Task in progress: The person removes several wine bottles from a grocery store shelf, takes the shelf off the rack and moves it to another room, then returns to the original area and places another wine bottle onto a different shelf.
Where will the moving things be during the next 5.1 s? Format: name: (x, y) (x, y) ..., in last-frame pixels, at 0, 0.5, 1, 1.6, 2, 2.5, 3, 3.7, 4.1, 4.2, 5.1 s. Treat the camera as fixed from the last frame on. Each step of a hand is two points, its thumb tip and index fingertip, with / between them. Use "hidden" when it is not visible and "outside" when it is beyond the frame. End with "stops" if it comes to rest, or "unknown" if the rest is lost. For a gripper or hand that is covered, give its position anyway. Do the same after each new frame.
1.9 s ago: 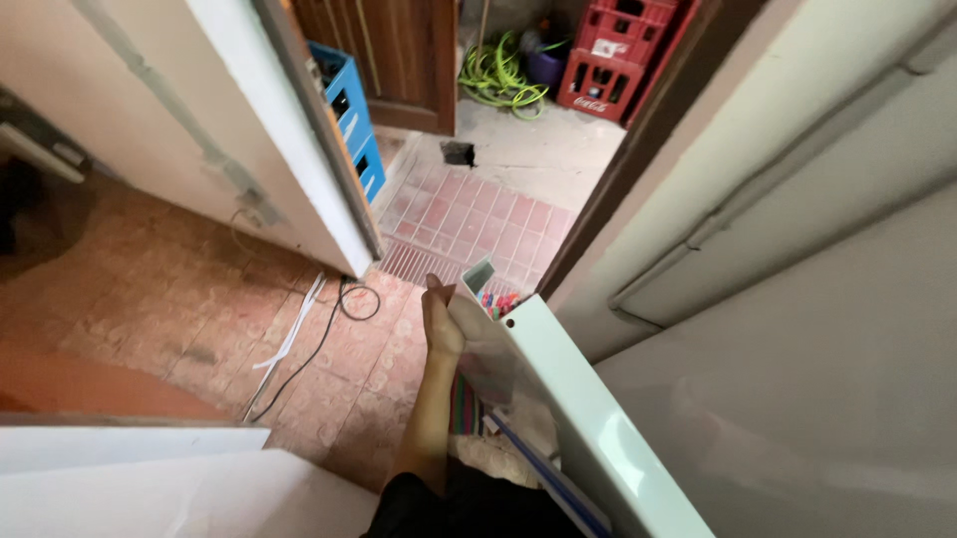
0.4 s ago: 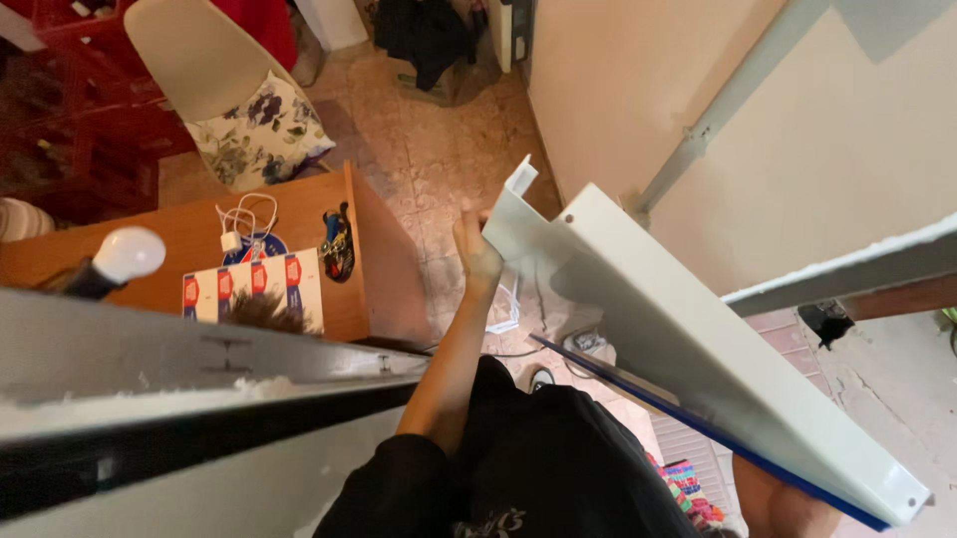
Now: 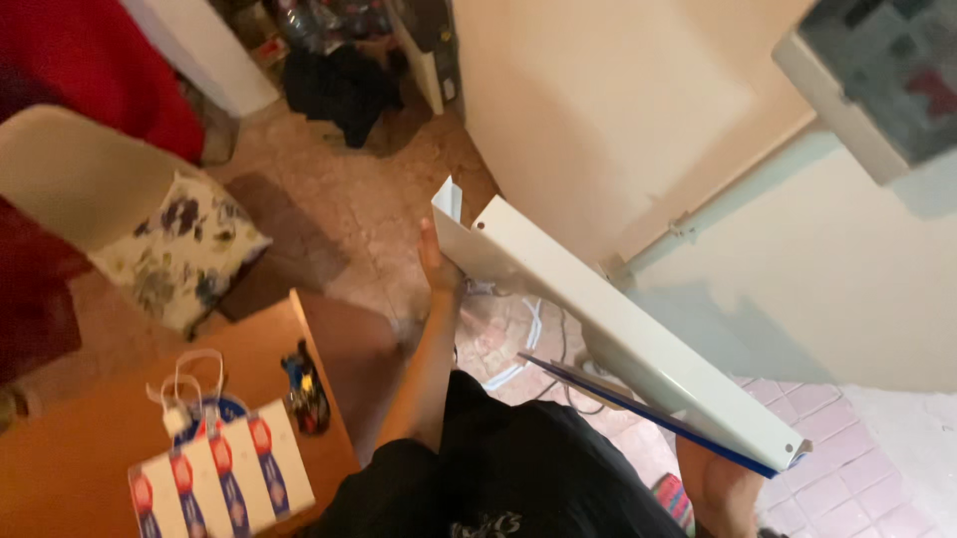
white metal shelf with blue edge strip: (613, 329) (525, 208) (541, 169) (561, 185) (567, 177) (573, 168) (560, 162) hidden hidden hidden hidden
left hand: (426, 227)/(452, 219) (454, 129)/(462, 135) (477, 94)/(491, 93) (505, 88)/(518, 97) (525, 83)/(537, 89) (526, 90)/(537, 97) (513, 206)/(493, 218) (593, 514)/(576, 508) outside outside outside
right hand: (796, 438)/(724, 372) (602, 252)/(596, 246) (605, 214)/(605, 201) (623, 234)/(636, 219) (626, 241)/(656, 240) (638, 212)/(635, 222) (562, 333)/(547, 325) (501, 510)/(504, 477) outside outside outside

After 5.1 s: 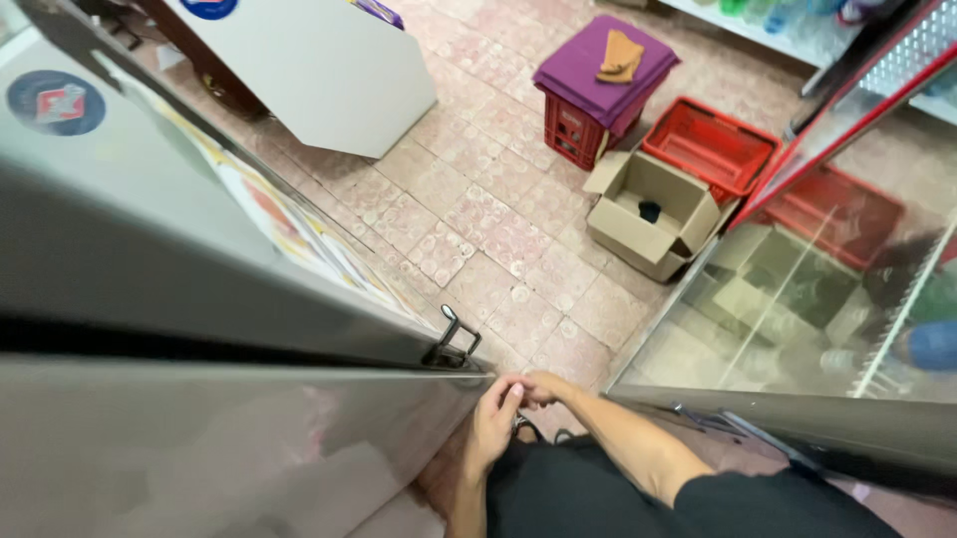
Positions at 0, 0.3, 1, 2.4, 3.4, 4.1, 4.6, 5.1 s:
left hand: (520, 393)/(534, 394) (513, 334)/(527, 336) (480, 260)/(497, 262) outside outside outside outside outside
right hand: (513, 405)/(520, 418) (501, 349)/(509, 354) (534, 208)/(535, 219) outside outside outside outside outside

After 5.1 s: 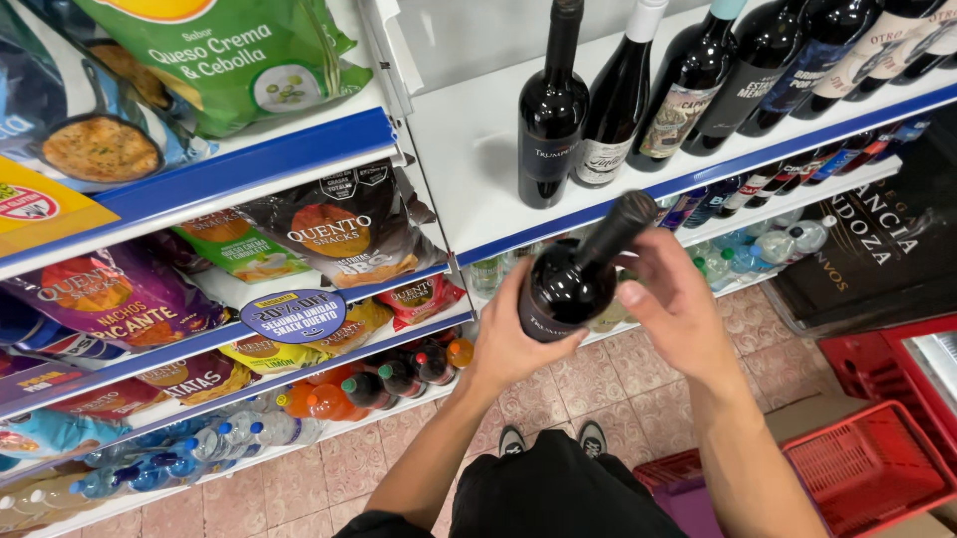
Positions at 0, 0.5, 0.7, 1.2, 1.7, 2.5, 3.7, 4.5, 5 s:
dark Trumpeter wine bottle: (571, 284) (639, 378) (685, 395) (834, 399) outside outside outside outside outside
left hand: (587, 345)/(534, 263) (622, 425)/(606, 338) (627, 432)/(636, 349) (757, 422)/(772, 349) outside outside outside outside outside
right hand: (619, 295)/(616, 246) (657, 346)/(638, 362) (748, 379)/(707, 391) outside/(910, 375) outside outside outside outside outside

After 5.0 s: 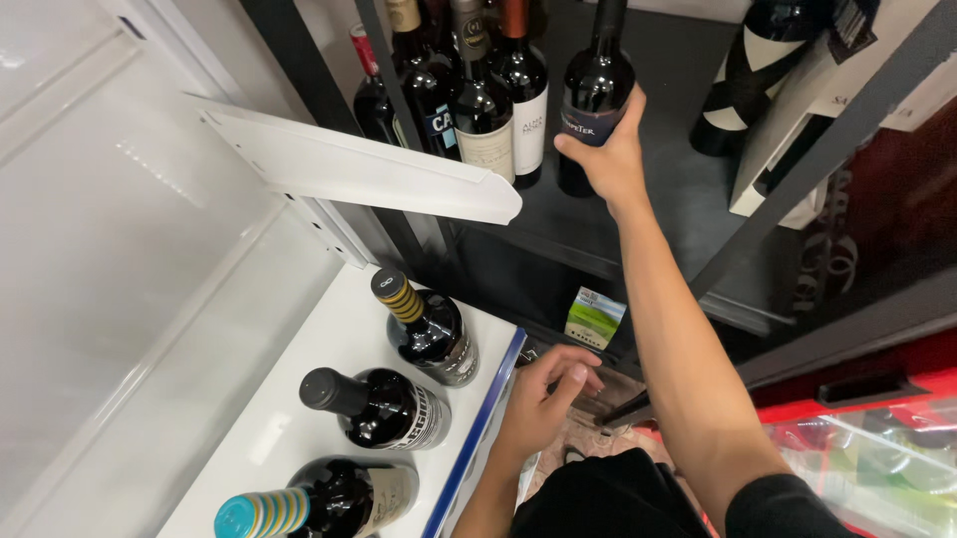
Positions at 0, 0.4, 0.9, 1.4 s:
dark Trumpeter wine bottle: (595, 99) (591, 81) (560, 61) (544, 60)
right hand: (563, 148)/(624, 86) (565, 163)/(604, 123) (542, 156)/(573, 87) (533, 158)/(564, 82)

